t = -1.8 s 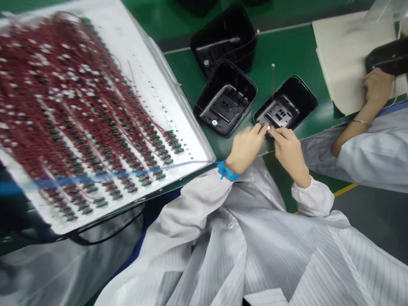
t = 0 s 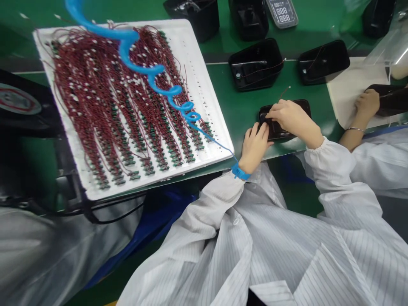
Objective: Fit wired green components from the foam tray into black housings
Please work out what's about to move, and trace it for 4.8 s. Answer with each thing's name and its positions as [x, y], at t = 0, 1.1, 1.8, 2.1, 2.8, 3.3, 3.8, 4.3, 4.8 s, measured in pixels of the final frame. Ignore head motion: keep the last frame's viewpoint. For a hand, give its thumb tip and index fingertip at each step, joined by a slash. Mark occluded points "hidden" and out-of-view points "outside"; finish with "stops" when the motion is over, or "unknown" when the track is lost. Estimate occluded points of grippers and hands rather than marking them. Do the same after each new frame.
black plastic housing: [285, 120] [331, 94] stops
black plastic housing: [249, 17] [249, 17] outside outside [269, 126] [267, 118] stops
green component with red wire: hidden hidden hidden [192, 126] [205, 176] [260, 172] [260, 161] [271, 149] [266, 143]
left hand: [270, 142]/[268, 126] [254, 144]/[260, 124] [197, 134]/[204, 134] [191, 131]/[198, 133] [204, 163]/[211, 169] [255, 168]/[260, 173] [258, 161]/[261, 164] [272, 143]/[267, 147] [264, 154]/[272, 148]
right hand: [272, 115]/[264, 121] [281, 88]/[270, 83] [218, 14]/[218, 23] outside/[234, 5] [278, 140]/[268, 140] [255, 182]/[254, 184] [262, 165]/[262, 162] [272, 147]/[266, 149] [267, 147]/[263, 141]

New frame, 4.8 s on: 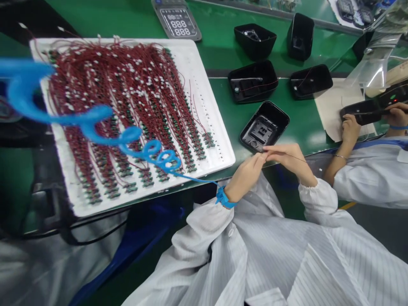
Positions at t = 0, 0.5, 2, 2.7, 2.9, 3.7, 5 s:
black plastic housing: [265, 128] [265, 124] [268, 122] [269, 131] [269, 130] [304, 121] [363, 113]
green component with red wire: [264, 152] [253, 144] hidden [251, 144] [251, 145] [287, 123] hidden
left hand: [262, 163]/[269, 156] [254, 157]/[254, 144] [250, 157]/[253, 142] [247, 157]/[249, 143] [247, 157]/[249, 143] [282, 132]/[285, 122] [187, 148]/[190, 153]
right hand: [265, 156]/[260, 150] [259, 141]/[257, 145] [257, 133]/[253, 133] [302, 144]/[299, 148] [294, 141]/[287, 145] [314, 129]/[311, 127] unknown

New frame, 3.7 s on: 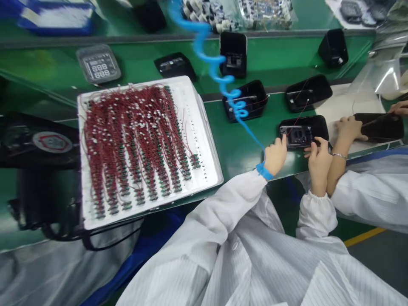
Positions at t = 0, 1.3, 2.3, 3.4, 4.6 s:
black plastic housing: [303, 133] [372, 122] stops
black plastic housing: [233, 54] hidden hidden [248, 154] [253, 142]
green component with red wire: hidden hidden [154, 176] [257, 196] [249, 162]
left hand: [279, 146]/[283, 134] [177, 169]/[179, 173] [160, 173]/[162, 179] [256, 204]/[260, 202] [253, 176]/[249, 163]

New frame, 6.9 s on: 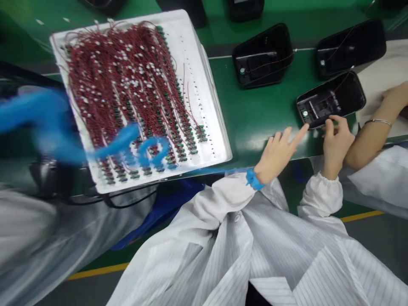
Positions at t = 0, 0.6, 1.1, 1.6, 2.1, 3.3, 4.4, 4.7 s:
black plastic housing: [330, 99] [348, 96] stops
black plastic housing: outside outside outside outside [282, 130] [272, 117] stops
green component with red wire: hidden hidden hidden [204, 121] [191, 197] [243, 177] [266, 143] [264, 142]
left hand: [292, 147]/[304, 126] [195, 121]/[204, 131] [198, 126]/[196, 134] [191, 122]/[203, 129] [171, 195]/[188, 202] [240, 181]/[245, 181] [266, 147]/[265, 156] [264, 147]/[265, 155]
right hand: [328, 118]/[326, 118] [286, 97]/[282, 92] outside outside [300, 149]/[290, 145] [242, 185]/[242, 184] [271, 145]/[261, 144] [269, 143]/[260, 142]

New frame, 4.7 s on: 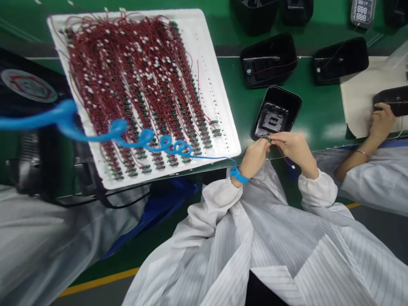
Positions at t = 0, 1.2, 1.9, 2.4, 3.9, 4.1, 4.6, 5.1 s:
black plastic housing: [276, 115] [278, 111] [279, 109] [279, 110] [278, 113] [278, 112] [282, 111] [308, 115]
green component with red wire: [268, 139] [269, 135] [271, 134] [270, 133] [264, 134] [263, 135] [265, 134] [282, 126]
left hand: [268, 143]/[269, 151] [260, 150]/[271, 138] [261, 150]/[271, 135] [259, 150]/[270, 136] [259, 148]/[262, 134] [261, 147]/[263, 134] [262, 142]/[261, 139] [279, 138]/[283, 126]
right hand: [272, 140]/[264, 139] [273, 130]/[269, 133] [274, 128]/[271, 132] [273, 129]/[270, 132] [284, 139]/[274, 140] [282, 139]/[272, 141] [281, 141]/[270, 142] [293, 141]/[286, 138]

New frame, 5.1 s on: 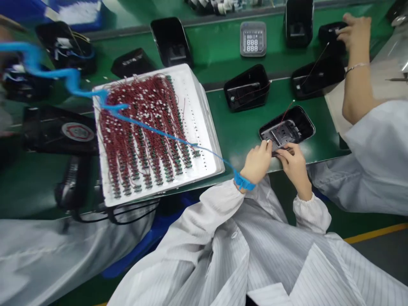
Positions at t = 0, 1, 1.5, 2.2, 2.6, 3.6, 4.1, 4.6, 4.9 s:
black plastic housing: [287, 129] [344, 117] hidden hidden hidden hidden hidden hidden hidden
black plastic housing: [171, 41] [171, 41] [171, 41] [157, 54] [223, 15] [261, 136] stops
green component with red wire: hidden hidden hidden hidden [158, 152] [109, 186] [255, 178] [248, 162] [252, 164]
left hand: [266, 154]/[271, 141] [170, 152]/[168, 144] [158, 160]/[164, 149] [159, 166]/[159, 147] [154, 162]/[162, 150] [83, 184]/[104, 180] [250, 188]/[258, 172] [248, 168]/[255, 168] [257, 168]/[255, 164]
right hand: [280, 155]/[274, 152] [263, 139]/[257, 138] [192, 58]/[187, 56] [122, 47]/[127, 37] [210, 40]/[216, 45] [268, 158]/[271, 148] [250, 176]/[250, 183] [255, 164]/[239, 168] [254, 163]/[253, 165]

